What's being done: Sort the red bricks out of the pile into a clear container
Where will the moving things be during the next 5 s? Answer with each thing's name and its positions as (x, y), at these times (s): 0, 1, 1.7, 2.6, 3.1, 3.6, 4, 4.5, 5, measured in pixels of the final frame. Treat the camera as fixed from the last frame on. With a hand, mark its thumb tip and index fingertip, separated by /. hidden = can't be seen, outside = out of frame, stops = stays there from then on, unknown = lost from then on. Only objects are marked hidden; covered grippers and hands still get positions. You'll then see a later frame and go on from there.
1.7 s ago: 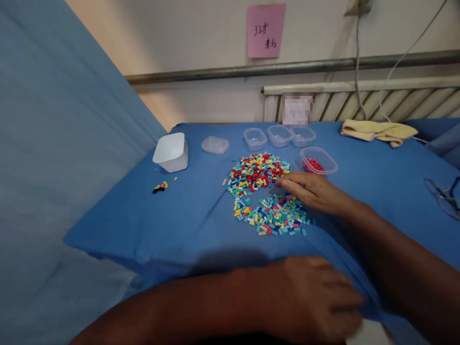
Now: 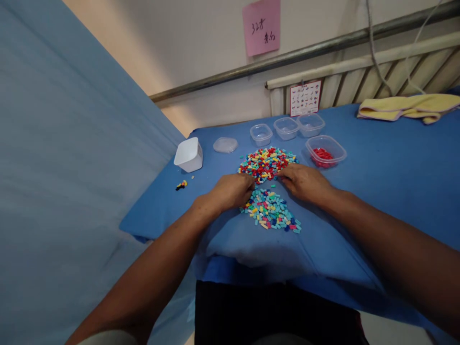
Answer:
left hand: (247, 191)/(249, 193) (290, 181)/(286, 175) (305, 214)/(302, 193) (261, 199)/(265, 179) (265, 170)/(267, 152) (276, 173)/(280, 150) (275, 172)/(282, 151) (277, 175)/(285, 157) (269, 174)/(277, 158)
right hand: (283, 180)/(277, 178) (294, 166)/(289, 166) (297, 165)/(290, 166) (284, 175)/(277, 170) (280, 170)/(277, 153) (282, 166)/(275, 153) (290, 157)/(281, 153) (297, 156)/(287, 153) (296, 157)/(288, 150)

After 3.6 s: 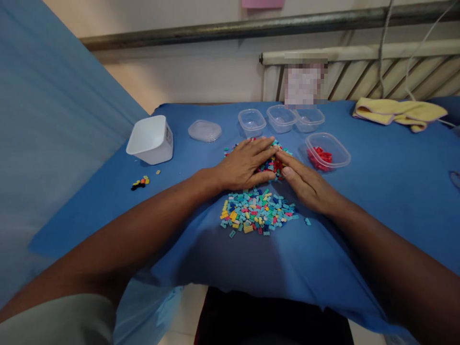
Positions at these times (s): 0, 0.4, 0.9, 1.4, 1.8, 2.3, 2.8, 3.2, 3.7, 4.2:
clear container with red bricks: (328, 152) (328, 152) (328, 152) (328, 152) (328, 152) (327, 153) (338, 155) stops
left hand: (274, 178)/(276, 148) (271, 176)/(278, 149) (274, 179)/(281, 157) (264, 178)/(273, 157) (255, 178)/(258, 154) (269, 169)/(270, 148) (285, 180)/(287, 154) (267, 203)/(274, 183) (256, 213)/(260, 193) (250, 205)/(255, 185)
right hand: (284, 172)/(273, 152) (296, 162)/(281, 154) (307, 161)/(289, 154) (307, 164)/(291, 150) (317, 161)/(298, 147) (314, 160)/(322, 142) (308, 171)/(300, 159) (295, 184)/(285, 179) (272, 211)/(260, 200) (269, 216)/(258, 204)

